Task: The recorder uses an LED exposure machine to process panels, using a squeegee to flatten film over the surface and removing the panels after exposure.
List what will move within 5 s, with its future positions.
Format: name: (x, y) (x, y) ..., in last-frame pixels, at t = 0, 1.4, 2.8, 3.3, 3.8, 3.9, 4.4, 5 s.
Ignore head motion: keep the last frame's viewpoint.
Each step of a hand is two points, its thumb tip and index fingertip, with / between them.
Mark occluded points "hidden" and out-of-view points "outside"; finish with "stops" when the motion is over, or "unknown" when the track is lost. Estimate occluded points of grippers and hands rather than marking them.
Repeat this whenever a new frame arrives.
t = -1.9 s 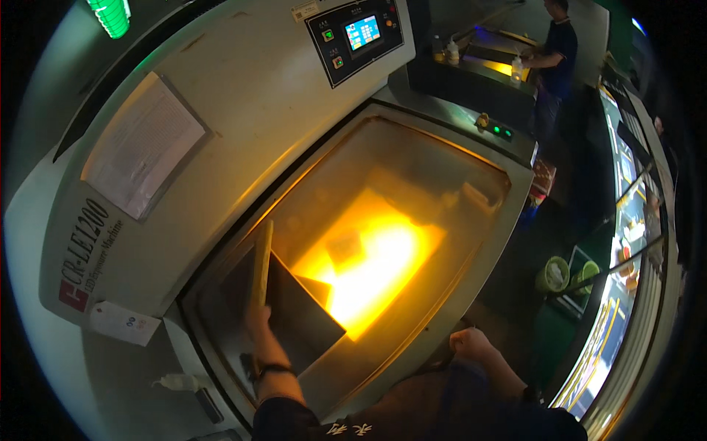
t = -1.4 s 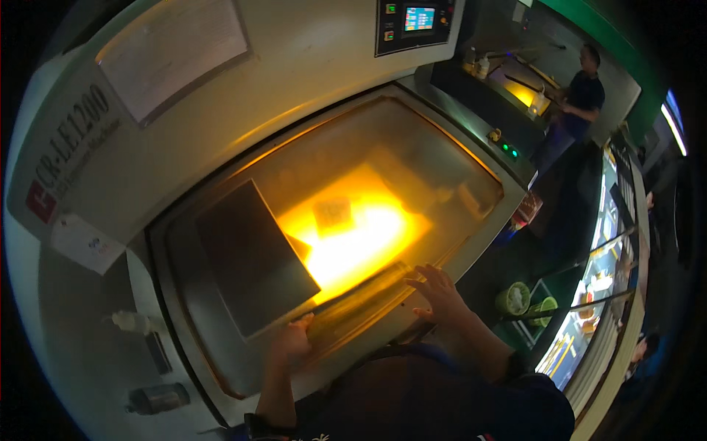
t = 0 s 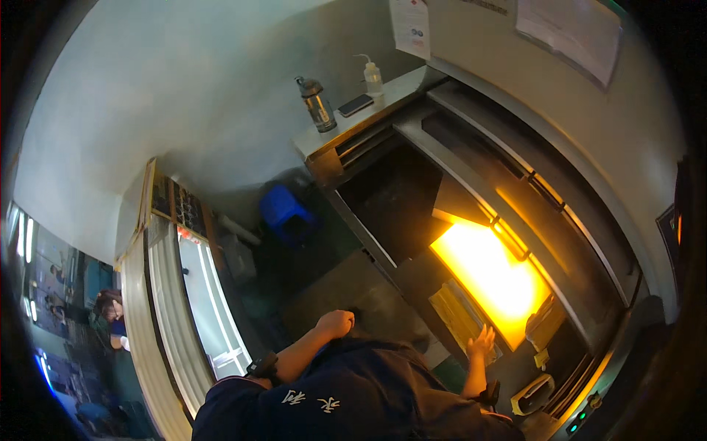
dark rectangular panel: hidden (432, 195) (425, 198) (436, 206) (457, 192) (462, 200) (273, 394) (191, 334)
exposure frame with clear film lid and handle: (514, 204) (468, 155) (510, 140) (539, 236) stops
left hand: (349, 323)/(352, 325) (356, 236)/(359, 238) (403, 193)/(396, 166) (404, 189)/(403, 187) (424, 183)/(422, 189) (443, 202)/(440, 209) (325, 310)/(340, 319) (339, 358)/(341, 366)
right hand: (472, 339)/(486, 326) (535, 311)/(547, 315) (571, 248)/(594, 251) (358, 305)/(377, 310) (326, 307)/(340, 317) (313, 307)/(328, 316) (242, 360)/(256, 359) (202, 317)/(210, 320)

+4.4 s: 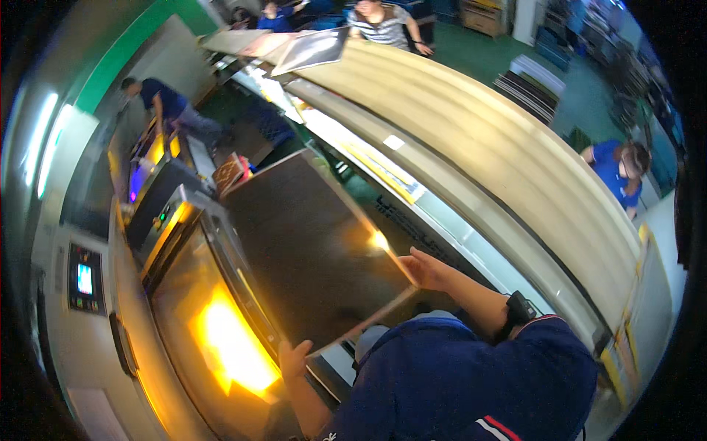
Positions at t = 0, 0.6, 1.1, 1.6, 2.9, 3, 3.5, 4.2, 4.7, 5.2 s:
dark rectangular panel: (315, 249) (506, 236) (517, 249) (517, 249) (517, 249) (517, 249) (517, 249) (517, 249) (517, 249) hidden
smaller dark panel: (313, 50) (313, 50) (313, 50) (293, 64) (197, 342) (201, 346) stops
green patterned circuit panel: hidden hidden hidden hidden (537, 214) (537, 214) (532, 175) (426, 314) (283, 403) (278, 401)
left hand: (305, 341)/(299, 332) (320, 287)/(322, 278) (281, 291)/(288, 290) (281, 302)/(285, 302) (333, 321)/(337, 321) (338, 314)/(343, 314) (486, 205)/(489, 223) (379, 235)/(389, 250) (321, 385)/(322, 386) (299, 393)/(299, 400)
right hand: (407, 254)/(392, 263) (508, 265)/(501, 265) (315, 219)/(314, 208) (306, 74)/(290, 69) (221, 329)/(209, 329) (231, 338)/(218, 342) (351, 329)/(367, 334) (340, 351)/(349, 347) (230, 353)/(236, 358) (172, 291)/(167, 283)

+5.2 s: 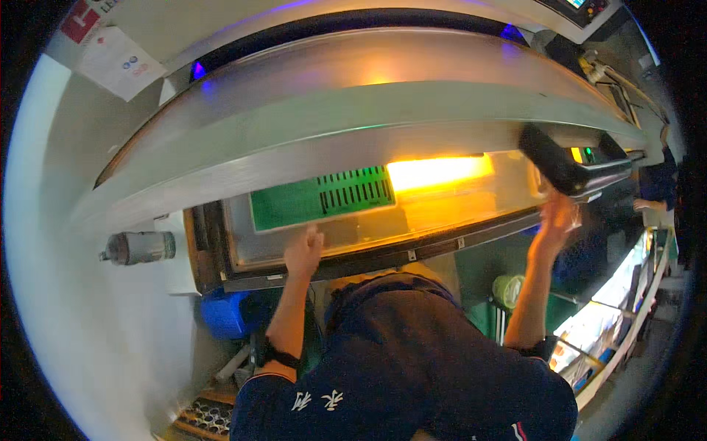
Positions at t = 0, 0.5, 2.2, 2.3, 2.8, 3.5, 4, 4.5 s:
yellow squeegee with blue edge: hidden hidden hidden hidden (480, 280) (446, 234) (338, 255) (281, 77)
green patterned circuit panel: (320, 194) hidden (309, 136) stops
exposure frame with clear film lid and handle: (359, 99) (352, 147) (393, 172) (384, 159) (384, 144) (368, 142) stops
left hand: (323, 239)/(313, 226) (324, 226)/(314, 202) (373, 227)/(356, 198) (377, 226)/(361, 196) (376, 221)/(362, 192) (378, 250)/(378, 210) (288, 271)/(295, 242) (244, 98)/(252, 80)
right hand: (545, 197)/(554, 183) (557, 196)/(575, 204) (472, 245)/(475, 239) (469, 246)/(472, 240) (479, 306)/(478, 305) (503, 255)/(495, 242) (383, 248)/(369, 232) (328, 72)/(309, 63)

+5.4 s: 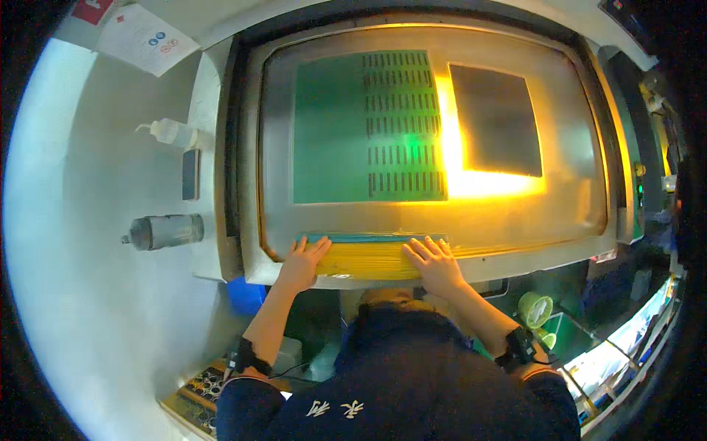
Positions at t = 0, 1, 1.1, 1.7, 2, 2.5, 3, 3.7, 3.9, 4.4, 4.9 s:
yellow squeegee with blue edge: (371, 257) (389, 91) (401, 106) (480, 245) (480, 81) (503, 174) (526, 221) (503, 231) (487, 208) (478, 52) (486, 219)
left hand: (313, 272)/(330, 244) (345, 99)/(360, 75) (346, 115)/(360, 90) (432, 258)/(449, 232) (437, 83)/(451, 63) (465, 183)/(472, 162) (483, 256)/(489, 231) (468, 256)/(476, 228) (437, 214)/(452, 187) (444, 68)/(443, 48) (446, 220)/(453, 202)
right hand: (421, 271)/(407, 249) (446, 93)/(431, 75) (448, 109)/(434, 91) (525, 252)/(517, 236) (518, 102)/(508, 75) (544, 176)/(535, 163) (622, 205)/(629, 201) (580, 233)/(587, 217) (542, 294)/(554, 272) (519, 324)/(536, 307) (529, 298)/(534, 286)

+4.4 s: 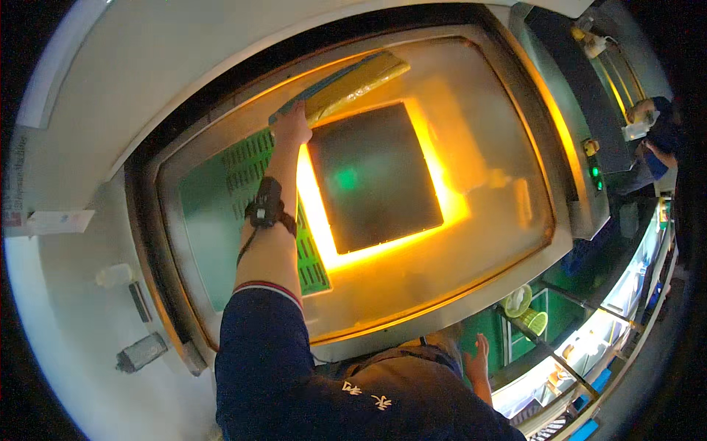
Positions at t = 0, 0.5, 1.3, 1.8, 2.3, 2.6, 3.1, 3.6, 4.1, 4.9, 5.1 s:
yellow squeegee with blue edge: (342, 87) (394, 282) (385, 279) (381, 262) (381, 274) stops
dark rectangular panel: hidden hidden hidden (205, 136) (205, 136) (205, 136) (205, 136) (205, 136) (225, 255) outside outside
exposure frame with clear film lid and handle: hidden hidden (288, 83) (288, 83) (332, 167) (364, 259) outside hidden hidden hidden hidden
left hand: (306, 128)/(301, 102) (343, 294)/(348, 274) (356, 301)/(362, 280) (365, 279)/(351, 262) (317, 297)/(338, 287) (340, 346)/(360, 348) outside (248, 346)/(249, 311) (270, 325)/(241, 303) (248, 309)/(235, 290) (262, 318)/(243, 292)
right hand: (465, 353)/(482, 333) (476, 320)/(481, 306) (468, 319)/(465, 320) (471, 349)/(468, 352) (502, 329)/(501, 332) (509, 313)/(508, 316) (485, 310)/(487, 313) (376, 327)/(378, 321) (313, 256)/(331, 244) (389, 431)/(382, 427) outside/(356, 439)

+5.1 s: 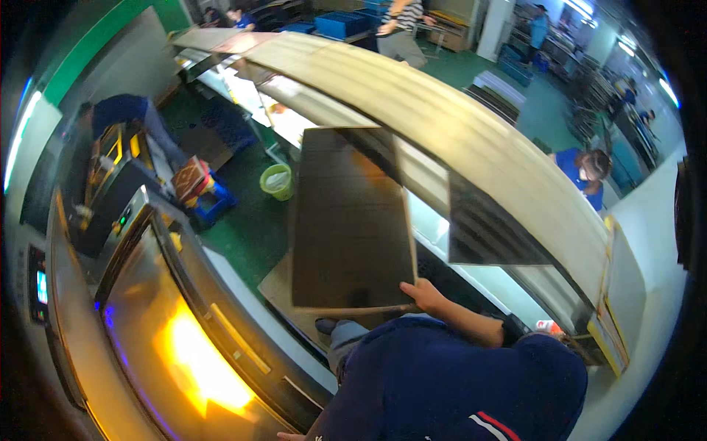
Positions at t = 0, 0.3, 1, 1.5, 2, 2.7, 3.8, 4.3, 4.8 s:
dark rectangular panel: (353, 218) (460, 243) (462, 231) (466, 226) (466, 226) hidden hidden hidden hidden
green patterned circuit panel: hidden hidden hidden hidden (593, 147) (522, 196) (198, 411) outside outside
exposure frame with clear film lid and handle: (77, 342) (77, 342) (77, 342) (77, 342) (77, 342) (77, 342) (77, 342) (77, 342) outside
left hand: (286, 426)/(275, 440) (276, 413)/(266, 427) (277, 430)/outside (272, 398)/(260, 395) (313, 381)/(317, 382) (337, 291)/(340, 285) (280, 432)/(275, 427) outside (269, 428)/(262, 439)
right hand: (399, 286)/(395, 295) (448, 288)/(439, 292) (463, 268)/(457, 269) (437, 290)/(425, 303) (434, 266)/(429, 257) (459, 255)/(447, 251) (290, 321)/(290, 326) (218, 360)/(220, 364) (70, 352)/(54, 346)

